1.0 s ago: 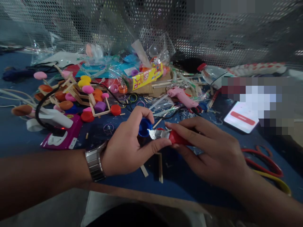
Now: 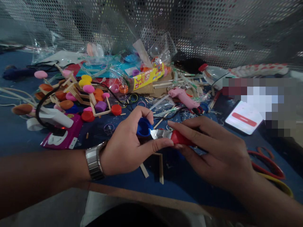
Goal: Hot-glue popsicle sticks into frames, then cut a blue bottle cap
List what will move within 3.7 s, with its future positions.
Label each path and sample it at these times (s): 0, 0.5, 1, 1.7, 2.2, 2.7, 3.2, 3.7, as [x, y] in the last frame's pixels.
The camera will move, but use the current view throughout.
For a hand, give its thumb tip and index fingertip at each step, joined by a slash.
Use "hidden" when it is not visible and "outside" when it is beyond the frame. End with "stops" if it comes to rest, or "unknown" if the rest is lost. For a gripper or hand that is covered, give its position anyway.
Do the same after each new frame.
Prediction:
blue bottle cap: [144, 128] [147, 130] [146, 131] [148, 123] [145, 122] [145, 125] [146, 125] [145, 128]
left hand: [179, 144]/[152, 125] [174, 141]/[158, 128] [175, 143]/[154, 131] [167, 131]/[152, 116] [176, 144]/[154, 118] [179, 144]/[154, 123] [176, 143]/[155, 120] [178, 144]/[153, 124]

